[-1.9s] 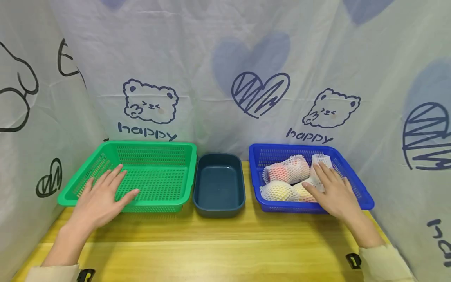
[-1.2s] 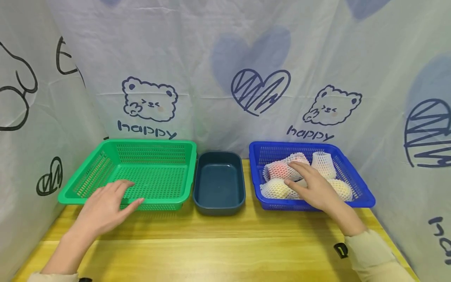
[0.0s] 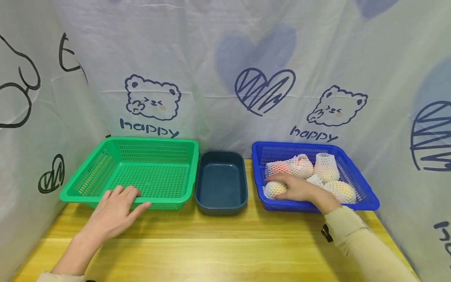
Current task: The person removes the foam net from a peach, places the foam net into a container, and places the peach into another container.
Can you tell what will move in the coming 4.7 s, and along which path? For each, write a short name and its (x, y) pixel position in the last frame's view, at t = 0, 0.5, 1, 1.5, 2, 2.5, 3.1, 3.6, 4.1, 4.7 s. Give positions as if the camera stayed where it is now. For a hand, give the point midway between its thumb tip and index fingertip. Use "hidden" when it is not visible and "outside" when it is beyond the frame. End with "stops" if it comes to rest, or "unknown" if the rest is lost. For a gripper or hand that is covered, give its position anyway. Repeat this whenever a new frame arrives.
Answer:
yellow peach: (278, 190) (278, 189) (279, 187) (282, 182) (277, 184) (257, 209) (237, 238) (234, 244) stops
white foam net: (276, 190) (276, 189) (277, 187) (280, 182) (273, 184) (253, 209) (234, 239) (231, 244) stops
right hand: (264, 187) (263, 187) (266, 183) (270, 173) (266, 175) (247, 199) (228, 228) (223, 233) stops

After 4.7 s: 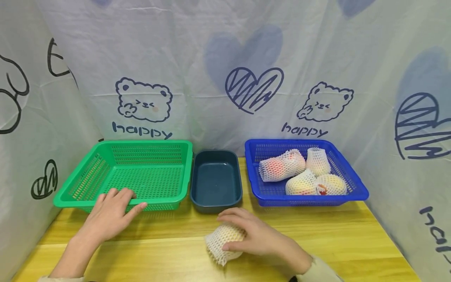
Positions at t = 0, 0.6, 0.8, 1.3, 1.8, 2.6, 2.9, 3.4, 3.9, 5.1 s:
left hand: (145, 199) (145, 200) (145, 200) (145, 199) (144, 200) (146, 192) (148, 186) (180, 196) (217, 216) (240, 233)
right hand: (219, 228) (252, 198) (269, 189) (292, 191) (294, 195) stops

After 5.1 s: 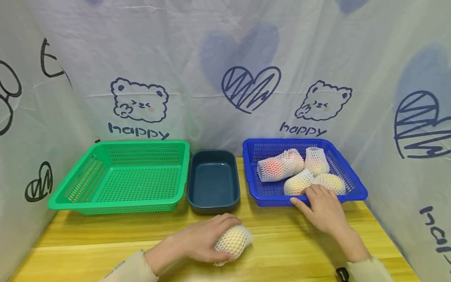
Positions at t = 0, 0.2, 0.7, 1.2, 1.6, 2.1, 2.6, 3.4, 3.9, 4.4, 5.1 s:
yellow peach: (230, 240) (230, 240) (230, 231) (221, 206) (215, 196) (215, 200) (216, 201) (223, 190) (233, 181) (230, 182) (224, 186)
white foam net: (231, 242) (231, 241) (231, 232) (222, 207) (217, 197) (216, 200) (218, 201) (220, 191) (228, 182) (225, 183) (221, 187)
left hand: (237, 234) (236, 233) (234, 223) (225, 201) (218, 193) (219, 198) (219, 200) (217, 191) (201, 180) (208, 184) (214, 189)
right hand: (292, 195) (292, 195) (292, 195) (288, 192) (272, 184) (239, 182) (220, 185) (230, 181) (240, 173) (238, 174) (231, 178)

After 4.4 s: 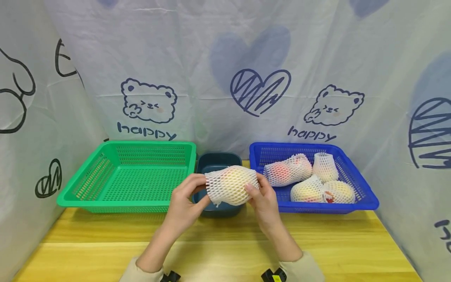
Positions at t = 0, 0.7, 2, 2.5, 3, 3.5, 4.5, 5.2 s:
yellow peach: (236, 185) (230, 189) (220, 193) (220, 192) (218, 192) (215, 191) (169, 153) (134, 145)
white foam net: (231, 186) (227, 190) (222, 192) (226, 189) (231, 188) (237, 184) (217, 172) (215, 172)
left hand: (214, 187) (220, 192) (217, 194) (218, 194) (217, 191) (216, 189) (170, 154) (137, 142)
right hand: (244, 178) (237, 181) (234, 182) (238, 181) (242, 179) (248, 176) (230, 167) (229, 164)

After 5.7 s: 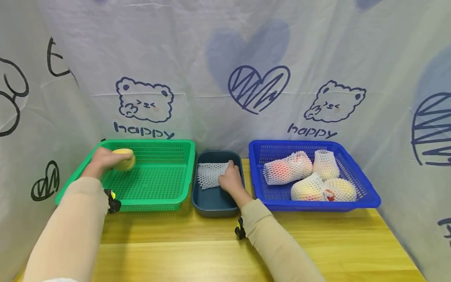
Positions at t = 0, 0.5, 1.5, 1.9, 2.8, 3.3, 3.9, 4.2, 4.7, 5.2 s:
left hand: (128, 158) (124, 161) (122, 156) (126, 153) (161, 186) (172, 198) (171, 200) stops
right hand: (226, 166) (223, 168) (215, 168) (214, 164) (257, 161) (291, 166) (293, 177) (290, 183) (289, 188) (289, 184)

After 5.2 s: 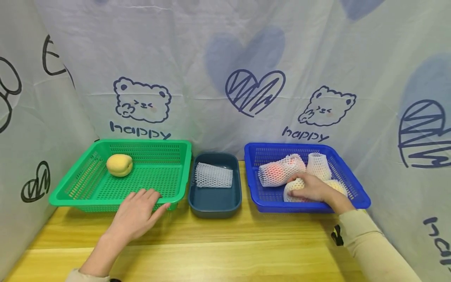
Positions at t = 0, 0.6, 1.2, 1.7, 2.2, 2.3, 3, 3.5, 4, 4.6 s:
peach wrapped in white foam net: (298, 190) (298, 181) (285, 170) (260, 188) (237, 216) (232, 223) (223, 242) (222, 242) (222, 240) (224, 237)
right hand: (283, 186) (284, 172) (276, 160) (253, 179) (230, 208) (224, 215) (215, 234) (213, 236) (215, 228) (222, 216)

